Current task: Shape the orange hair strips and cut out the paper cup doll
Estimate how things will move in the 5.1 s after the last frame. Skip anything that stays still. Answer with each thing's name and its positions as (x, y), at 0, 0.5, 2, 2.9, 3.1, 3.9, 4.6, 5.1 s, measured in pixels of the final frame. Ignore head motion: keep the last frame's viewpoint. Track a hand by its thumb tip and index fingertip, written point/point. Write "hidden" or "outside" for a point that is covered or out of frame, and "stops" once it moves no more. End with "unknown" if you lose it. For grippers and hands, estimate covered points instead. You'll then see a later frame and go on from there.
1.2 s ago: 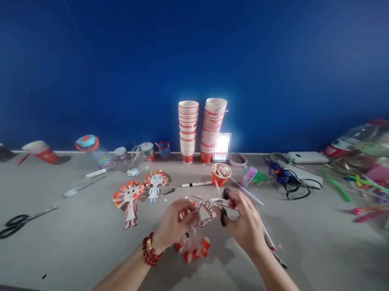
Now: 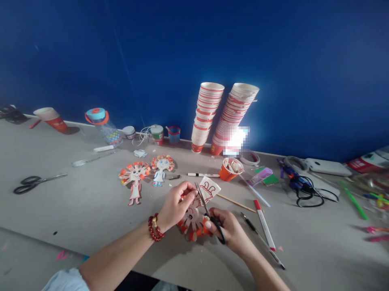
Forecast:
paper cup doll with orange curled hair: (198, 209) (198, 210) (199, 211) (191, 215) (191, 216) (186, 219) (187, 220) (185, 222)
left hand: (196, 191)/(196, 196) (196, 193)/(197, 198) (200, 196)/(200, 199) (196, 197)/(194, 201) (196, 198)/(194, 202) (196, 203)/(191, 205) (196, 207)/(192, 206) (196, 207)/(191, 208)
right hand: (202, 225)/(214, 227) (201, 223)/(212, 226) (203, 224)/(216, 227) (207, 232)/(221, 232) (207, 231)/(221, 233) (209, 236)/(226, 234) (214, 237)/(222, 240) (213, 236)/(220, 240)

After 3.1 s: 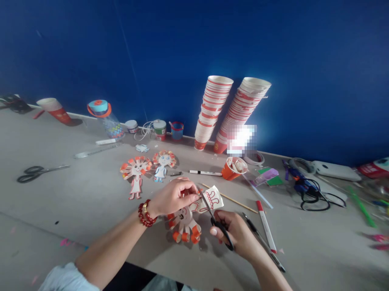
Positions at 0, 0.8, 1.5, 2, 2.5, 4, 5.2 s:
paper cup doll with orange curled hair: (192, 213) (187, 216) (187, 218) (186, 220) (186, 220) (188, 222) (189, 221)
left hand: (198, 196)/(195, 200) (198, 201)/(192, 203) (197, 205)/(193, 204) (197, 206)/(192, 206) (197, 206)/(192, 206) (200, 209)/(198, 208) (201, 205)/(196, 206)
right hand: (207, 230)/(222, 232) (209, 234)/(226, 234) (215, 236)/(222, 239) (214, 235)/(220, 239) (214, 236)/(219, 238) (211, 236)/(203, 229) (210, 233)/(207, 231)

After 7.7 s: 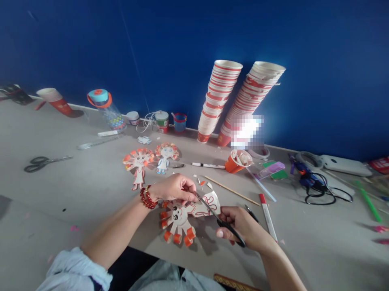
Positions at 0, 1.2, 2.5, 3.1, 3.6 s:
paper cup doll with orange curled hair: (186, 214) (184, 216) (206, 219) (197, 212) (208, 192)
black-handled scissors: (219, 219) (219, 220) (243, 195) (237, 194) (249, 190)
left hand: (198, 201)/(192, 200) (198, 204)/(193, 203) (211, 202)/(205, 203) (208, 208)/(203, 204) (201, 189)/(206, 190)
right hand: (214, 235)/(228, 227) (215, 237)/(229, 229) (228, 199)/(234, 194) (225, 202)/(229, 195) (232, 192)/(239, 191)

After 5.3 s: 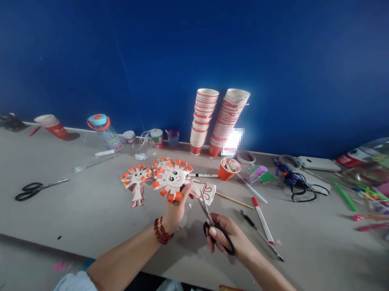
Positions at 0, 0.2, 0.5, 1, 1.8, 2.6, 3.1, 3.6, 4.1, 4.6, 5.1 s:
paper cup doll with orange curled hair: (184, 183) (185, 184) (185, 185) (185, 186) (186, 185) (187, 184) (190, 184) (190, 184) (192, 182) stops
black-handled scissors: (211, 223) (209, 218) (209, 216) (209, 216) (212, 219) stops
left hand: (189, 186)/(192, 193) (189, 189)/(192, 190) (190, 190)/(193, 193) (190, 198)/(196, 189) (191, 195)/(198, 190) (194, 188)/(194, 196) (195, 188)/(196, 188) (192, 186)/(194, 194) (196, 192)/(196, 197) stops
right hand: (207, 228)/(211, 232) (206, 224)/(210, 229) (207, 224)/(212, 228) (208, 223)/(213, 228) (210, 225)/(214, 230) (210, 228)/(218, 230) (209, 230)/(219, 230) (208, 232)/(218, 232) (209, 228)/(220, 228) stops

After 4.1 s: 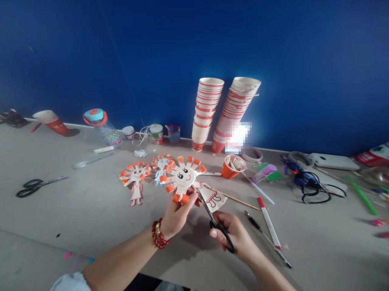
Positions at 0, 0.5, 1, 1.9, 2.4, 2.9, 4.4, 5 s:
right hand: (210, 233)/(222, 232) (210, 234)/(223, 234) (209, 233)/(222, 233) (211, 232)/(222, 235) (209, 232)/(223, 232) (209, 231)/(221, 238) (205, 228)/(209, 236) (207, 221)/(208, 236)

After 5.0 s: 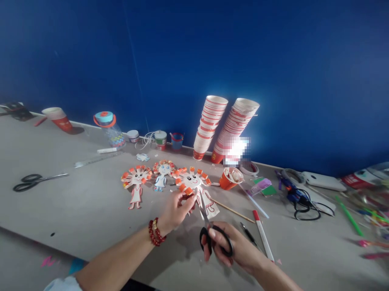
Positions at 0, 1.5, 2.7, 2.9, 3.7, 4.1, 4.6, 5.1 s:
black-handled scissors: (208, 226) (209, 218) stops
left hand: (196, 196)/(196, 204) (198, 198)/(198, 208) (199, 199)/(196, 208) stops
right hand: (207, 228)/(206, 244) (210, 230)/(212, 229) (211, 235)/(213, 230) (210, 235)/(213, 229) (211, 234)/(210, 229) (207, 234)/(210, 231) (205, 233)/(213, 231) (207, 235)/(215, 231)

